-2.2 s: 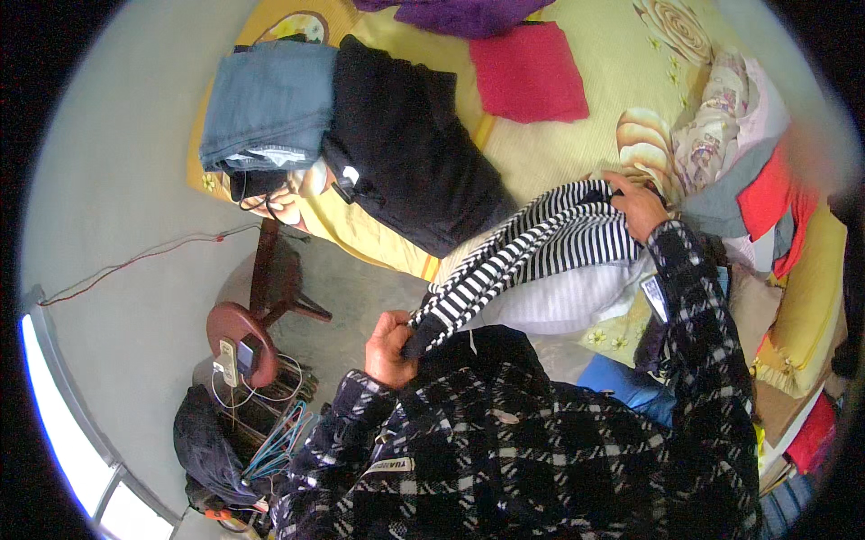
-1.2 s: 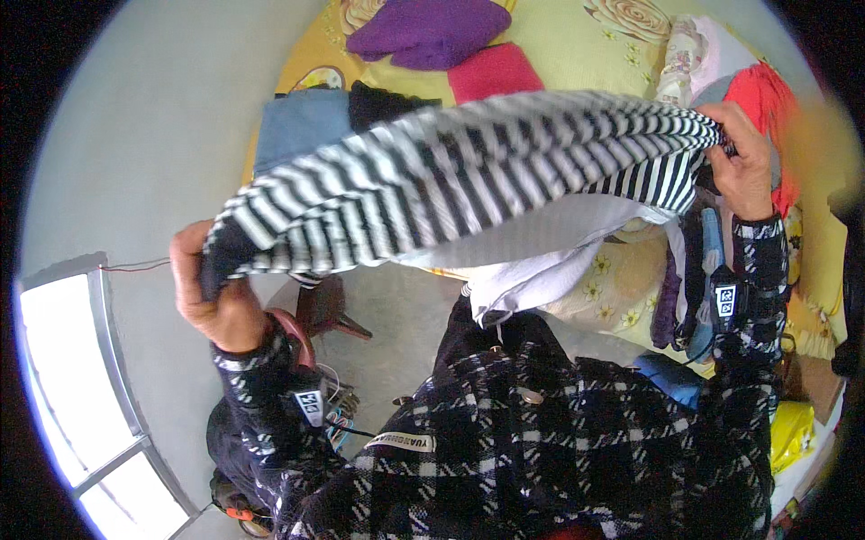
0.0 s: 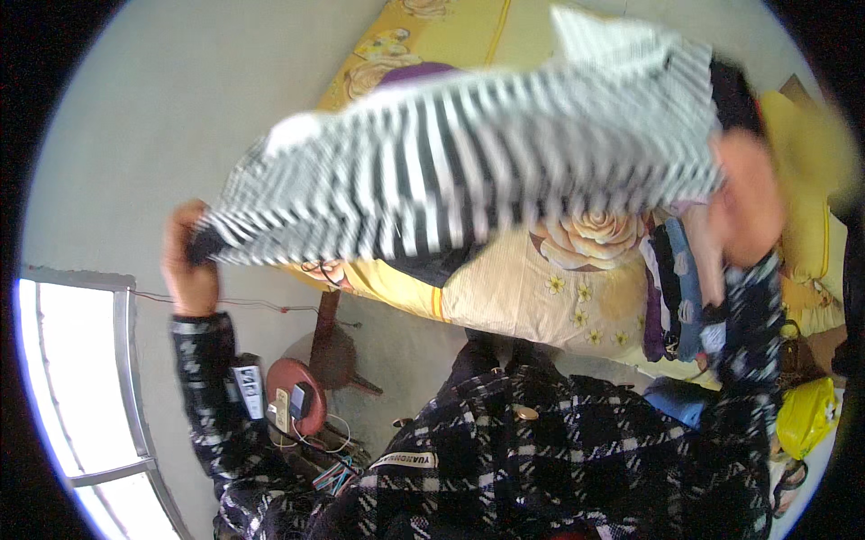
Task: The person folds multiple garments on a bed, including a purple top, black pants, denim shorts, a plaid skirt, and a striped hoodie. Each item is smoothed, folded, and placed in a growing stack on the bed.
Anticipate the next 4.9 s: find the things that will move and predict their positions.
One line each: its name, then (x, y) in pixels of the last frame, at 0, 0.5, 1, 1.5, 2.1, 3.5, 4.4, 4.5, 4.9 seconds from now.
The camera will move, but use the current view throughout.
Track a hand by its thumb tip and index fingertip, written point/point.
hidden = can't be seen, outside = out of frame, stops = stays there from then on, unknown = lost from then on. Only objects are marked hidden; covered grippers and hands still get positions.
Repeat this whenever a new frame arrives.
black-and-white striped hoodie: (480, 162) (491, 280) (523, 213) (519, 276) (524, 134) (530, 258) stops
left hand: (206, 243)/(204, 224) (363, 315)/(367, 303) (355, 265)/(347, 257) (385, 298)/(391, 280) (323, 126)/(319, 109) (414, 261)/(423, 250) (425, 288)/(419, 274) stops
right hand: (720, 174)/(709, 138) (566, 308)/(565, 305) (644, 241)/(645, 224) (585, 314)/(582, 305) (686, 190)/(678, 153) (566, 308)/(568, 294) (549, 142)/(553, 139) (559, 148)/(557, 143) (547, 137)/(548, 132)

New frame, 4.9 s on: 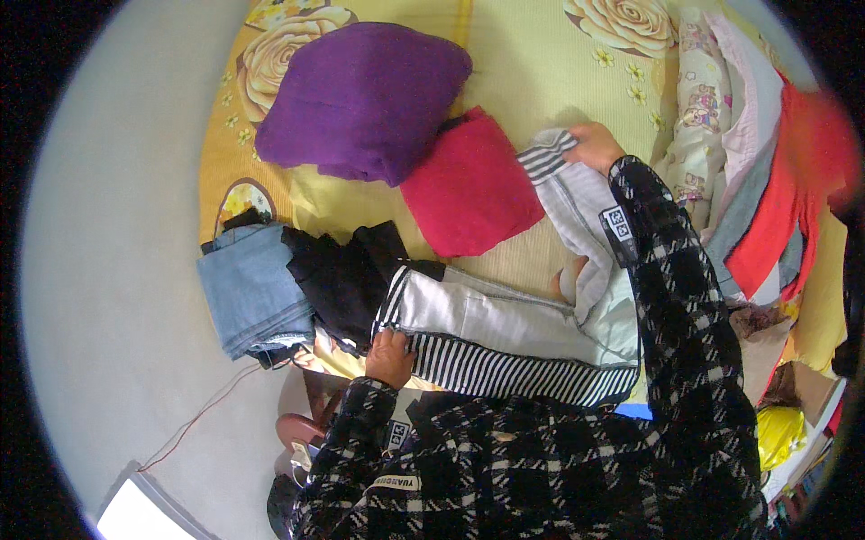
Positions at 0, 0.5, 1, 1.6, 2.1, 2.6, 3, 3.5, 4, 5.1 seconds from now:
black-and-white striped hoodie: (520, 333) (535, 339) (530, 332) (526, 333) (527, 350) (542, 373) (552, 363) (552, 371) (543, 379) (552, 395)
left hand: (411, 356)/(402, 341) (412, 351)/(404, 339) (412, 352)/(404, 340) (417, 352)/(408, 338) (449, 349)/(446, 339) (532, 360)/(540, 339) (532, 396)/(562, 394) (533, 385)/(551, 379) (537, 349)/(545, 308) (552, 369)/(566, 366)
right hand: (567, 155)/(568, 143) (618, 220)/(621, 209) (570, 109)/(557, 103) (575, 183)/(571, 168) (592, 308)/(593, 302) (584, 361)/(580, 342) (588, 362)/(594, 334) (596, 352)/(595, 345) (581, 367)/(584, 355) (591, 375)/(589, 361)

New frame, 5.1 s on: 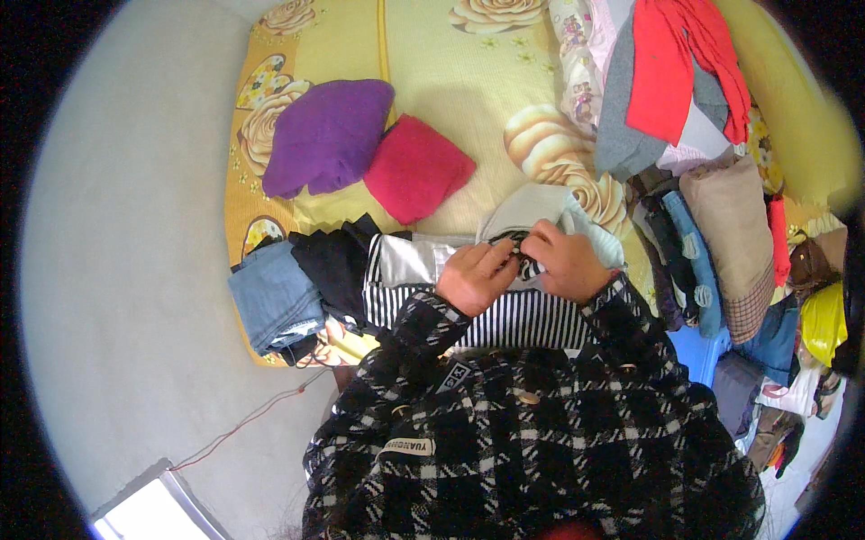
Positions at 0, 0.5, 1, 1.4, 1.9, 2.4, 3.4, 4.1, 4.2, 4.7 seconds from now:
black-and-white striped hoodie: (511, 294) (503, 281) (499, 280) (503, 280) (504, 280) (499, 278) (512, 286) (503, 284) stops
left hand: (502, 271)/(510, 260) (464, 251)/(460, 214) (444, 237)/(445, 215) (482, 259)/(488, 242) (485, 269)/(486, 254) (469, 235)/(472, 221) (495, 288)/(493, 284) (485, 265)/(482, 247) (483, 266)/(480, 260) (495, 256)/(494, 226)
right hand: (543, 268)/(529, 249) (537, 246)/(536, 242) (536, 262)/(537, 255) (530, 265)/(535, 258) (541, 244)/(548, 242) (546, 262)/(538, 249) (543, 269)/(541, 260) (533, 276)/(548, 269) (532, 274)/(538, 259) (543, 274)/(519, 262)

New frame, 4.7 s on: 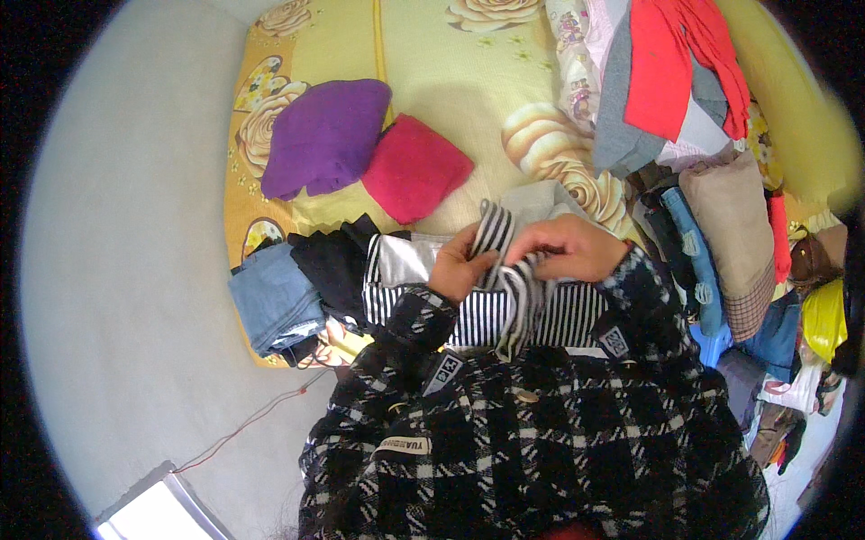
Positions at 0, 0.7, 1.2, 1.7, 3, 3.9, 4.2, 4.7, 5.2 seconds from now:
black-and-white striped hoodie: (503, 283) (503, 284) (504, 265) (511, 250) (527, 267) (538, 272) (539, 275) (509, 277) (500, 280)
left hand: (493, 256)/(491, 226) (493, 252)/(493, 235) (439, 183)/(448, 156) (453, 147)/(458, 122) (521, 229)/(538, 207) (531, 261)/(541, 231) (528, 271)/(541, 241) (499, 311)/(511, 291) (505, 298)/(491, 267)
right hand: (542, 274)/(517, 261) (493, 238)/(482, 220) (519, 274)/(511, 260) (550, 204)/(559, 181) (517, 168)/(505, 174) (547, 179)/(541, 156) (554, 211)/(548, 191) (561, 309)/(552, 298) (576, 319)/(561, 303)

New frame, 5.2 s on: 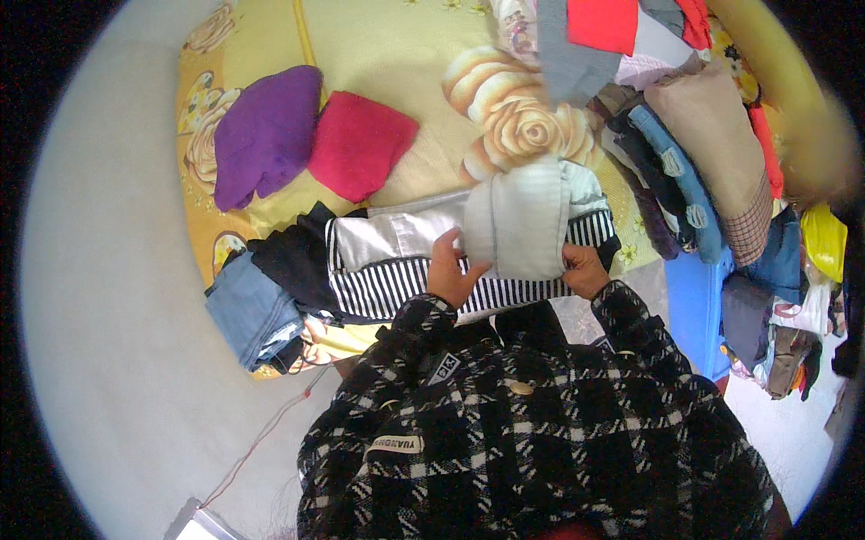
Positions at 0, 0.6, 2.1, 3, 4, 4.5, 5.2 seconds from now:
black-and-white striped hoodie: (473, 243) (478, 246) (465, 255) (412, 251) (411, 256) (412, 253) (517, 222)
left hand: (482, 261)/(461, 232) (514, 287)/(536, 262) (560, 303)/(535, 244) (477, 278)/(444, 267) (496, 284)/(459, 255) (497, 295)/(450, 255) (453, 261)/(433, 256)
right hand: (562, 271)/(543, 257) (579, 286)/(570, 278) (592, 241)/(591, 223) (442, 249)/(448, 253) (470, 235)/(450, 209) (472, 235)/(471, 225) (576, 181)/(586, 155)

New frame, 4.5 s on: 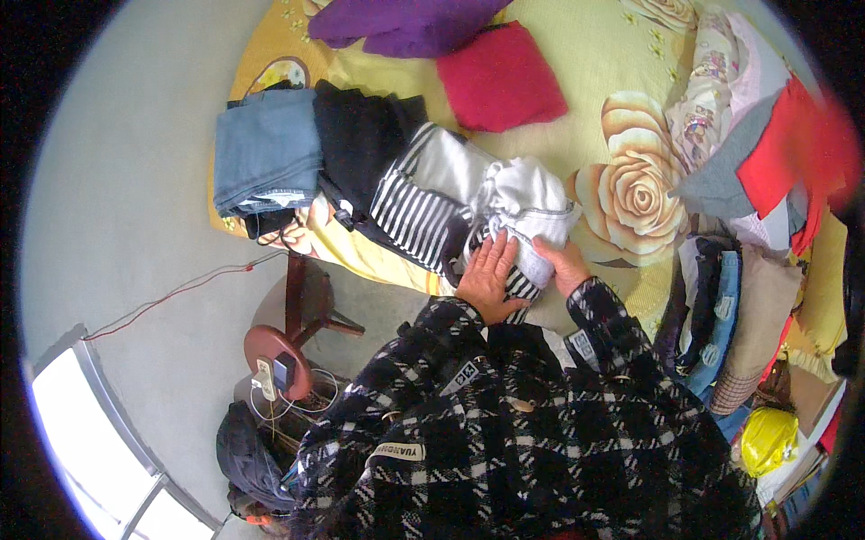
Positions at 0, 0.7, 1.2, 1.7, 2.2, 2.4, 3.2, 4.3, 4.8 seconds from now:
black-and-white striped hoodie: (473, 209) (576, 251) (577, 246) (592, 241) (614, 241) (618, 253) (602, 250) (581, 331) (806, 371)
left hand: (523, 301)/(513, 238) (500, 242)/(482, 224) (523, 235)/(508, 224) (549, 250)/(540, 213) (626, 253)/(614, 235) (626, 239)/(615, 229) (591, 240)/(580, 237) (592, 259)/(600, 230) (731, 320)/(726, 315)
right hand: (540, 235)/(538, 224) (639, 255)/(660, 243) (593, 286)/(612, 262) (575, 279)/(596, 254) (614, 276)/(617, 259) (603, 273)/(617, 262) (619, 271)/(637, 249) (587, 374)/(618, 337) (799, 418)/(812, 377)

